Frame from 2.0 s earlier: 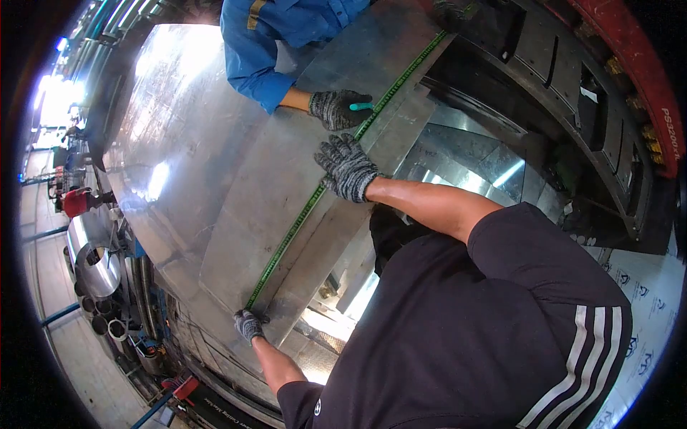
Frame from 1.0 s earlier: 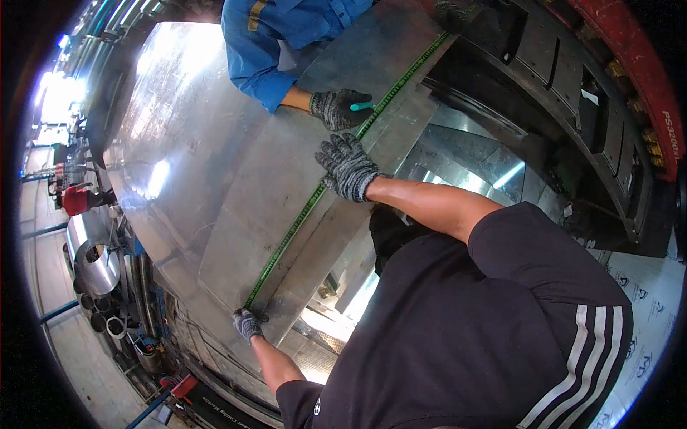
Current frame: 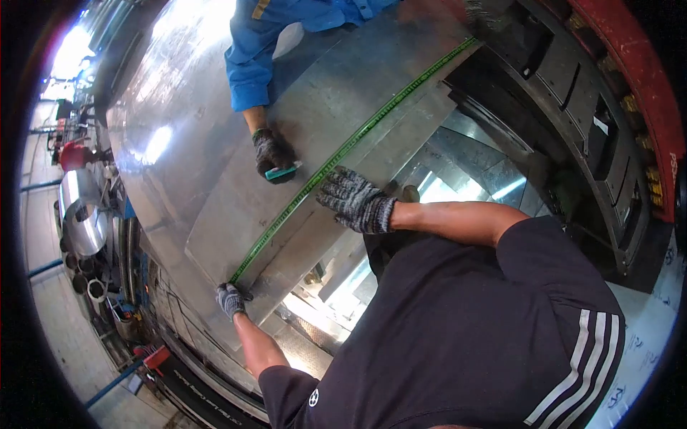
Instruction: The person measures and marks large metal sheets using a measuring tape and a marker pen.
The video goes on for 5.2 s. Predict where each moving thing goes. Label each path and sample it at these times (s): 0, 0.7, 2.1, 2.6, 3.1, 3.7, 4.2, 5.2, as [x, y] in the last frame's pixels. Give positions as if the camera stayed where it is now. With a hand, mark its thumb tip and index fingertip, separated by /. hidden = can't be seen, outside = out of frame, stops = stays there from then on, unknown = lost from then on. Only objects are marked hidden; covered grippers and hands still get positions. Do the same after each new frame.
green measuring tape: [316, 179] [314, 179] [350, 153] [347, 156] [346, 158] [344, 158] [351, 148] [320, 184]
right hand: [335, 215]/[317, 193] [386, 157]/[392, 130] [369, 132]/[393, 109] [369, 132]/[391, 108] [367, 133]/[390, 109] [369, 134]/[387, 112] [372, 134]/[390, 113] [348, 174]/[353, 152]

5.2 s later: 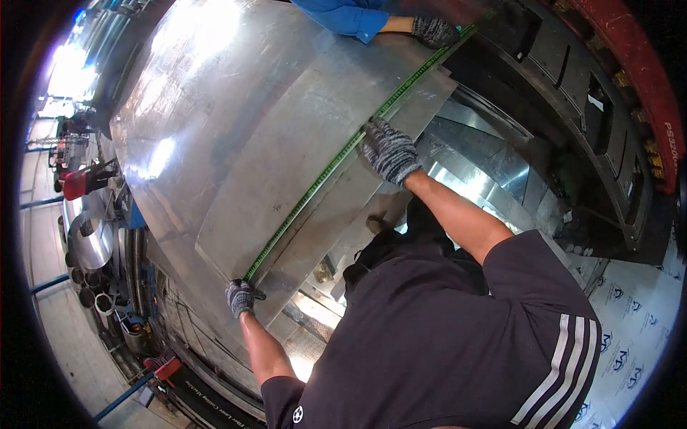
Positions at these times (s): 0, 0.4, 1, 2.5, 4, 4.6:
green measuring tape: [337, 161] [334, 162] [334, 161] [325, 173] [299, 205] [300, 205]
right hand: [367, 145]/[370, 125] [355, 165]/[357, 144] [353, 174]/[353, 153] [361, 136]/[366, 124] stops

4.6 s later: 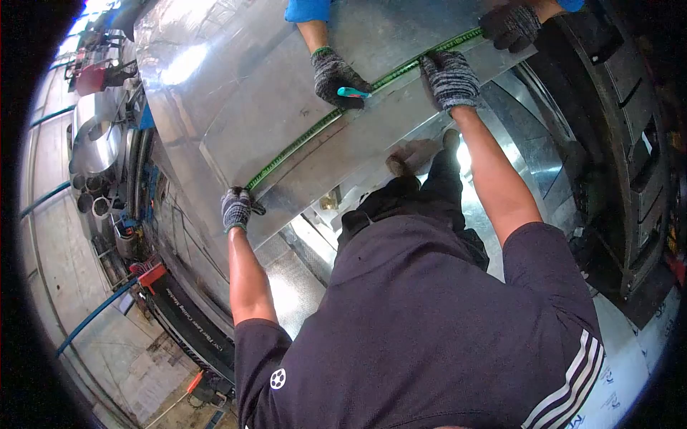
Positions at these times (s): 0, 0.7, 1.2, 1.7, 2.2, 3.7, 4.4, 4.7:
green measuring tape: [333, 116] [333, 115] [335, 114] [336, 113] [335, 114] [335, 114] [320, 123] [350, 102]
right hand: [428, 58]/[434, 55] [424, 58]/[434, 55] [425, 58]/[434, 55] [426, 57]/[433, 55] [426, 58]/[433, 55] [425, 57]/[434, 55] [379, 123]/[374, 89] [385, 134]/[380, 115]

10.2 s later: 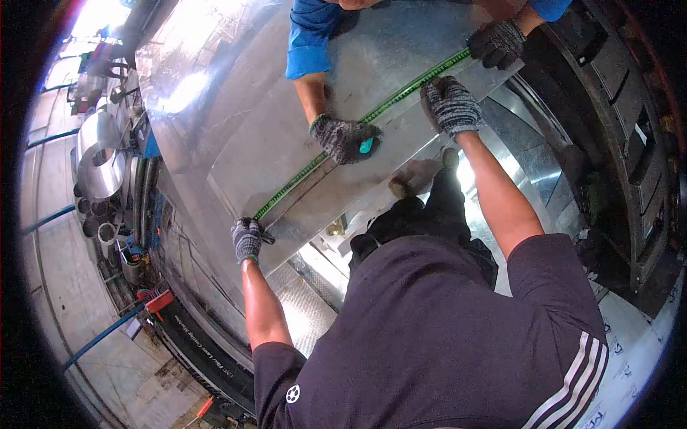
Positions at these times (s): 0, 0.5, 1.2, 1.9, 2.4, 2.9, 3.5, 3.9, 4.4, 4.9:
green measuring tape: [371, 116] [371, 116] [369, 117] [351, 132] [349, 138] [320, 157] [317, 160] stops
right hand: [431, 84]/[440, 85] [432, 83]/[441, 84] [433, 82]/[442, 84] [429, 84]/[439, 84] [423, 83]/[438, 84] [411, 82]/[435, 60] [412, 82]/[438, 57] [416, 78]/[436, 59] [354, 162]/[361, 146] [334, 185]/[333, 172]

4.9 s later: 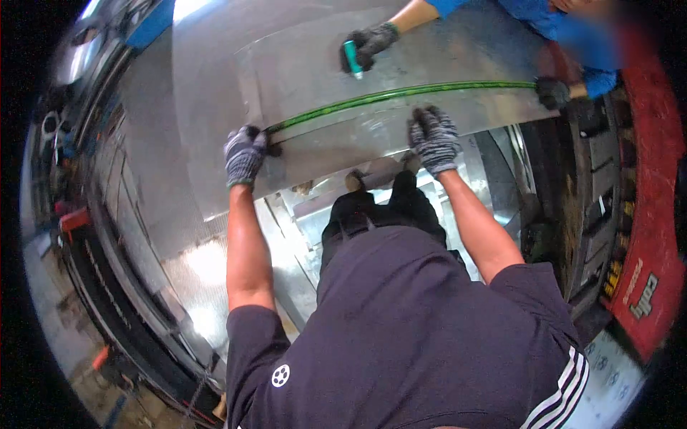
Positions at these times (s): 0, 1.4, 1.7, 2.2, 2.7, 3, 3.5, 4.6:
green measuring tape: [397, 93] [389, 93] [398, 92] [363, 99] [404, 91] [393, 90] stops
teal marker pen: [352, 59] [352, 59] [352, 59] [351, 63] [354, 99] [351, 96] [340, 88] [342, 91]
right hand: [416, 124]/[421, 111] [324, 151]/[336, 118] [353, 106]/[361, 95] [346, 57]/[355, 52] [358, 91]/[356, 91] [348, 100]/[347, 89] [338, 95]/[338, 84] [338, 98]/[339, 87]

